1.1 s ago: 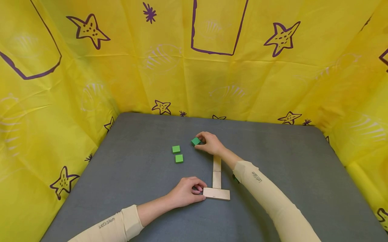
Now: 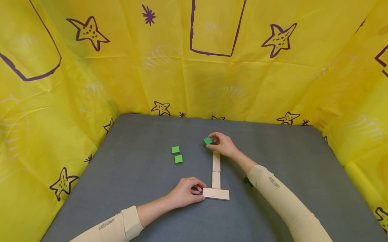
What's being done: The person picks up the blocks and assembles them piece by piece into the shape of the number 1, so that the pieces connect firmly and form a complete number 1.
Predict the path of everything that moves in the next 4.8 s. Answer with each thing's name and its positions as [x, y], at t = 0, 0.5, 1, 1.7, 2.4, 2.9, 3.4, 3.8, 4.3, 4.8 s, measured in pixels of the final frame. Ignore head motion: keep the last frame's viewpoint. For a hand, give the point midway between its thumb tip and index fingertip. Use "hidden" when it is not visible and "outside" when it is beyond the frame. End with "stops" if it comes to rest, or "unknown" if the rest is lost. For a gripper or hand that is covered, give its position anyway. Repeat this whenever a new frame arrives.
dark green cube: [208, 141] [213, 142] [216, 143] [216, 145] stops
right hand: [206, 143] [211, 143] [214, 144] stops

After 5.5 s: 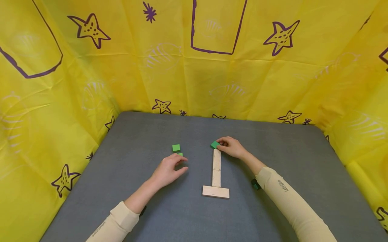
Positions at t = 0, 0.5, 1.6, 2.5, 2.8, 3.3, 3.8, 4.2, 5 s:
light green cube: [180, 155] [180, 155] [179, 157] [180, 158] [180, 158] [182, 158] [190, 154] [196, 151] [203, 147]
left hand: [184, 166] [178, 159] [176, 159] [176, 160] [177, 161] [180, 160] [188, 156] [194, 153] [201, 149]

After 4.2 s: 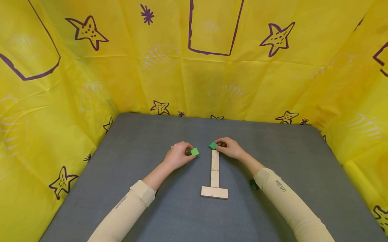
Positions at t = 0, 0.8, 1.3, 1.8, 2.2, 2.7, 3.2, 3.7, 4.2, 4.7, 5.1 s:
light green cube: [195, 152] [201, 148] [203, 147] stops
left hand: [192, 154] [199, 150] [201, 149] [203, 149] [203, 150] [204, 150] [204, 150] [204, 150] [204, 151] [202, 149] [200, 147]

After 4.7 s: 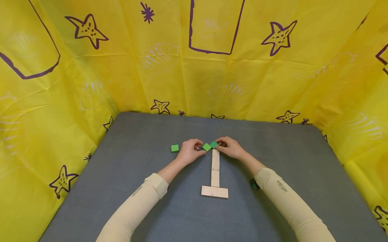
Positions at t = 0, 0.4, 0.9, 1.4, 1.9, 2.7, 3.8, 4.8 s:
left hand: [202, 149] [200, 146] [191, 143] [178, 142] [170, 143] [167, 148] [171, 150] [172, 150]

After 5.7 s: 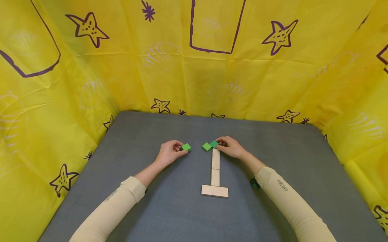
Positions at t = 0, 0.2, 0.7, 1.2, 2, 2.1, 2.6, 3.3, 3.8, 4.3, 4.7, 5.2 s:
light green cube: [186, 147] [188, 147] [195, 147] [197, 148] [199, 148] stops
left hand: [183, 150] [185, 150] [192, 150] [195, 150] [196, 151] [196, 151] [197, 151] [197, 151] [197, 151] [197, 151] [197, 150] [194, 144]
right hand: [214, 145] [214, 145] [214, 145] [215, 145] [215, 145] [215, 145] [214, 145] [214, 145] [214, 145] [215, 145] [215, 144] [226, 142]

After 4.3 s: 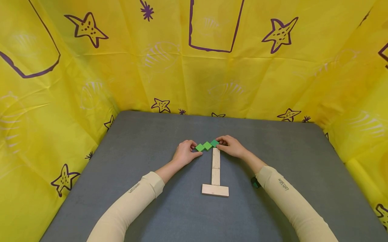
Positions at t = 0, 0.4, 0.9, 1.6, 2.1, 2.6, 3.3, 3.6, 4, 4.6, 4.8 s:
wooden plank block: [215, 190] [215, 190] [215, 190] [215, 190] [215, 190] [215, 190] [215, 190] [215, 190] [215, 190] [231, 187] [234, 192]
wooden plank block: [216, 176] [216, 176] [216, 176] [216, 176] [216, 176] [216, 176] [216, 176] [216, 176] [216, 176] [232, 175] [235, 179]
wooden plank block: [216, 158] [216, 158] [216, 158] [216, 158] [216, 158] [216, 158] [216, 158] [216, 158] [216, 158] [233, 153] [236, 157]
left hand: [197, 151] [197, 149] [194, 144] [190, 135] [189, 135] [189, 135] [188, 137] [188, 137] [202, 146] [211, 158] [210, 170]
right hand: [215, 144] [215, 143] [226, 142] [249, 139] [255, 139] [254, 140] [253, 140] [252, 141] [227, 157] [220, 172] [224, 174]

